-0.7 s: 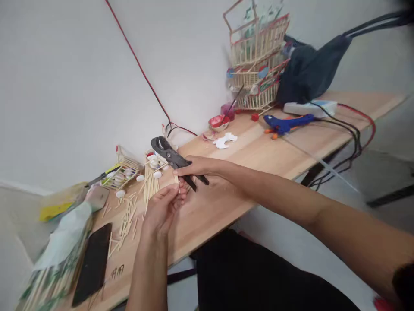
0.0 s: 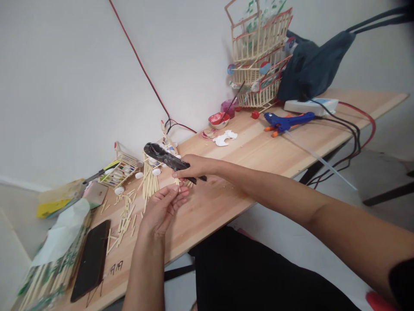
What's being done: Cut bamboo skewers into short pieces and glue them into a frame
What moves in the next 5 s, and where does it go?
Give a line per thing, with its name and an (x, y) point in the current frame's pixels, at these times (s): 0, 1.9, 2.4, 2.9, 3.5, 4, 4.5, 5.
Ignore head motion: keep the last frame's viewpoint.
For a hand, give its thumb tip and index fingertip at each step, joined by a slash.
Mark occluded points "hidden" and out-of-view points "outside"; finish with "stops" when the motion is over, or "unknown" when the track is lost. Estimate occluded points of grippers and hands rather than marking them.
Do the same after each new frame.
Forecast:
black cutting pliers: (169, 160) (185, 139) (178, 142) (170, 149) (169, 150) (173, 147) (187, 139) (190, 138)
short bamboo stick: hidden hidden (135, 181) (162, 166) (164, 162) (166, 162) hidden hidden
right hand: (174, 177)/(181, 179) (180, 150)/(181, 154) (174, 156)/(178, 163) (172, 165)/(177, 169) (171, 167)/(180, 170) (171, 165)/(178, 167) (179, 149)/(182, 153) (183, 146)/(182, 149)

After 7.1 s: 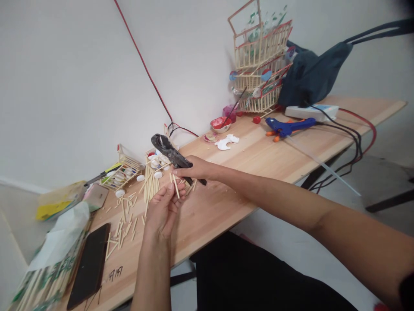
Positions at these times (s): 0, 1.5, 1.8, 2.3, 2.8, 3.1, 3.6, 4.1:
black cutting pliers: (175, 156) (175, 158) (170, 162) (168, 165) (167, 168) (167, 165) (169, 162) (175, 160)
short bamboo stick: (176, 187) (164, 178) (163, 178) (167, 182) (165, 180) (164, 182) (179, 186) (179, 184)
left hand: (176, 184)/(178, 182) (170, 182)/(168, 181) (171, 179)/(169, 182) (166, 181)/(165, 182) (170, 180)/(169, 183) (172, 184)/(171, 184) (185, 187)/(184, 190) (183, 191)/(184, 188)
right hand: (174, 174)/(174, 174) (172, 174)/(178, 178) (171, 179)/(177, 182) (170, 184)/(170, 183) (170, 183)/(173, 183) (170, 183)/(175, 184) (172, 179)/(181, 178) (170, 176)/(179, 179)

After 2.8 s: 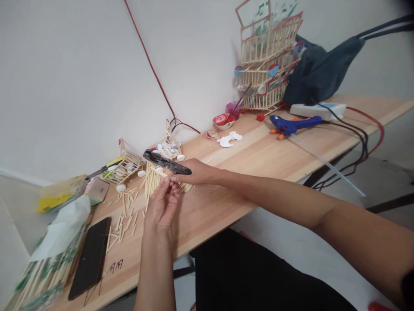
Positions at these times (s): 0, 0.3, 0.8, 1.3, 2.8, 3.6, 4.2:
black cutting pliers: (168, 163) (169, 160) (170, 158) (176, 156) (168, 160) (166, 187) (163, 193)
short bamboo stick: (166, 175) (165, 177) (181, 182) (181, 180) (174, 180) (135, 189) (146, 197)
left hand: (171, 176)/(170, 179) (173, 180)/(172, 180) (186, 183)/(185, 186) (185, 187)/(185, 184) (181, 182)/(179, 183) (142, 204)/(143, 203) (150, 209)/(151, 208)
right hand: (172, 179)/(174, 178) (172, 178)/(176, 180) (174, 175)/(182, 174) (172, 172)/(181, 175) (171, 175)/(177, 174) (165, 191)/(172, 203) (164, 201)/(173, 209)

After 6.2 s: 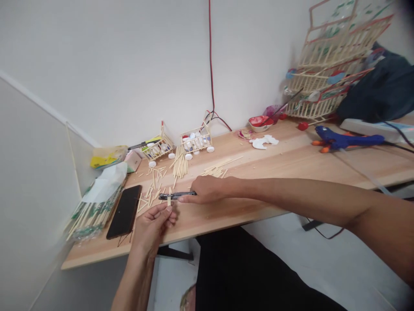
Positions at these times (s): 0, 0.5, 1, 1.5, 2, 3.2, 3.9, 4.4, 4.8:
black cutting pliers: (179, 195) (175, 196) (201, 148) (241, 127) (235, 132) (229, 134) (211, 146) (206, 147) (204, 152)
short bamboo stick: (169, 199) (165, 204) (158, 203) (211, 170) hidden hidden hidden hidden hidden
short bamboo stick: hidden hidden hidden hidden hidden (164, 184) (206, 170) (206, 171) (207, 173)
left hand: (175, 209)/(172, 206) (171, 210)/(170, 209) (165, 208)/(163, 207) (210, 172)/(212, 174) (181, 178)/(182, 181) (162, 189)/(163, 193) (205, 176)/(207, 169) (202, 181)/(204, 173) (207, 178)/(204, 175)
right hand: (179, 204)/(197, 198) (176, 205)/(195, 198) (202, 144)/(204, 166) (246, 117)/(228, 136) (243, 121)/(225, 141) (230, 128)/(222, 147) (207, 162)/(204, 162) (207, 163)/(207, 164) (206, 165)/(208, 166)

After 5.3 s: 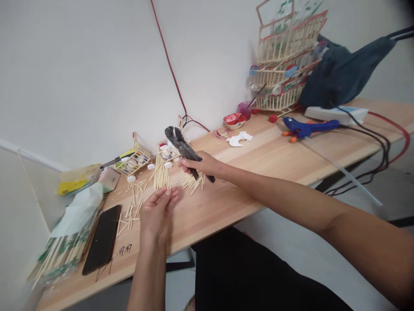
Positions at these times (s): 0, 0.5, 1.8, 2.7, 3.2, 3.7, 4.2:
black cutting pliers: (186, 151) (199, 136) (188, 150) (189, 149) (181, 159) (178, 158) (182, 156)
short bamboo stick: (168, 185) (136, 202) hidden hidden hidden hidden hidden
short bamboo stick: hidden hidden hidden hidden (156, 198) (180, 176) (183, 179)
left hand: (171, 192)/(167, 190) (140, 205)/(137, 202) (176, 184)/(177, 181) (130, 226)/(132, 227) (159, 206)/(157, 202) (183, 185)/(181, 186) (187, 187)/(186, 183)
right hand: (179, 163)/(181, 168) (189, 143)/(189, 148) (182, 165)/(187, 166) (183, 162)/(186, 165) (179, 174)/(181, 174) (181, 174)/(184, 175) (180, 171)/(186, 175)

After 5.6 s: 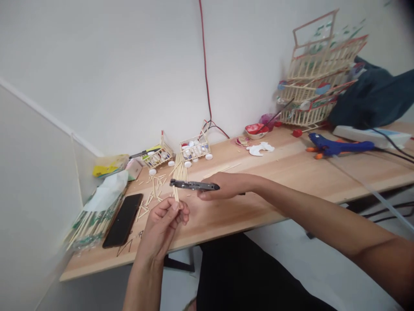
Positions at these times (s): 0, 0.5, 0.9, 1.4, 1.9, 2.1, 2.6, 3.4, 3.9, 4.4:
black cutting pliers: (194, 185) (183, 200) (181, 202) (181, 205) (187, 210) (188, 209) (186, 208) (184, 209) (182, 207) (181, 205)
short bamboo stick: (177, 193) (169, 208) (168, 212) (167, 216) (172, 220) (173, 219) (172, 218) (169, 220) stops
left hand: (180, 203)/(182, 211) (172, 220)/(172, 230) (168, 224)/(171, 233) (168, 227)/(169, 235) (175, 229)/(177, 236) (177, 229)/(178, 235) (177, 227)/(177, 233) (174, 228)/(175, 234) (175, 227)/(175, 232) (174, 226)/(174, 230)
right hand: (201, 199)/(204, 199) (190, 216)/(200, 211) (188, 219)/(201, 215) (187, 222)/(204, 214) (191, 222)/(207, 217) (191, 221)/(207, 217) (188, 221)/(206, 213) (187, 219)/(204, 211) (185, 218)/(201, 208) (183, 219)/(200, 208)

